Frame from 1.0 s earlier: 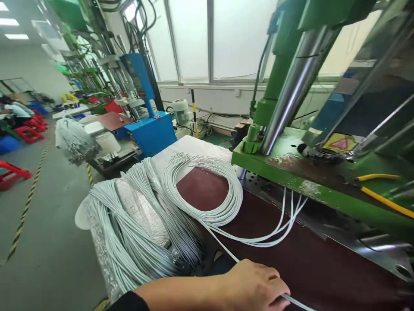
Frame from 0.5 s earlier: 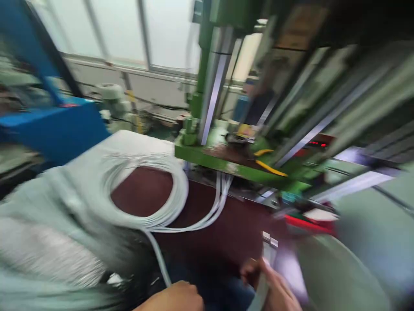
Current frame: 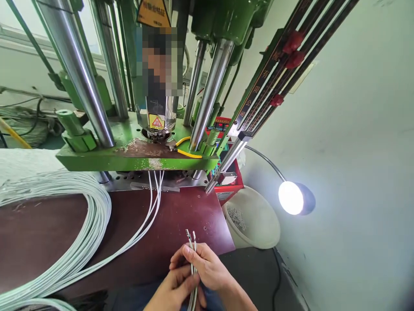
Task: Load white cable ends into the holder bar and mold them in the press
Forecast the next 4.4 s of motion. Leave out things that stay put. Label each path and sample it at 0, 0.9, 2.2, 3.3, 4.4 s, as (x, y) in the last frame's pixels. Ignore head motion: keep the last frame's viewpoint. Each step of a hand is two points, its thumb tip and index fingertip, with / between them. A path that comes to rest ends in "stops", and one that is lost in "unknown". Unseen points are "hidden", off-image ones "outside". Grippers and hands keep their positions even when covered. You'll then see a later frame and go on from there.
bunch of three white cables: (193, 275) (188, 274) (185, 279) (190, 280) (194, 281)
metal holder bar: (155, 187) (155, 187) (197, 229) stops
left hand: (199, 268)/(201, 297) (193, 251)/(197, 266) (204, 250)/(194, 267) (200, 250)/(196, 255) (194, 244)/(196, 243)
right hand: (187, 246)/(174, 261) (175, 233)/(168, 232) (195, 226)/(186, 217) (199, 228)/(189, 220) (200, 229)/(188, 220)

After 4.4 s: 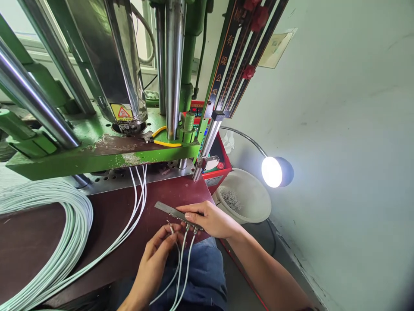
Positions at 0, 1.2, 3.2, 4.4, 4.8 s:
bunch of three white cables: (181, 266) (179, 268) (180, 230) (181, 215) (181, 215)
metal holder bar: (179, 216) (176, 219) (173, 192) stops
left hand: (179, 233)/(182, 231) (183, 231)/(180, 254) (137, 245)/(140, 238) (147, 168)/(137, 170) (146, 167)/(136, 171)
right hand: (184, 217)/(173, 210) (183, 220)/(172, 212) (177, 194)/(175, 192) (169, 177)/(169, 174) (168, 175)/(169, 173)

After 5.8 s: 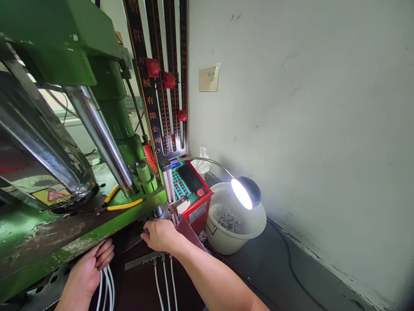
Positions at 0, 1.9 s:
bunch of three white cables: (106, 283) outside
left hand: (110, 237)/(98, 249) (90, 275)/(104, 268)
right hand: (141, 236)/(145, 231) (112, 223)/(118, 226)

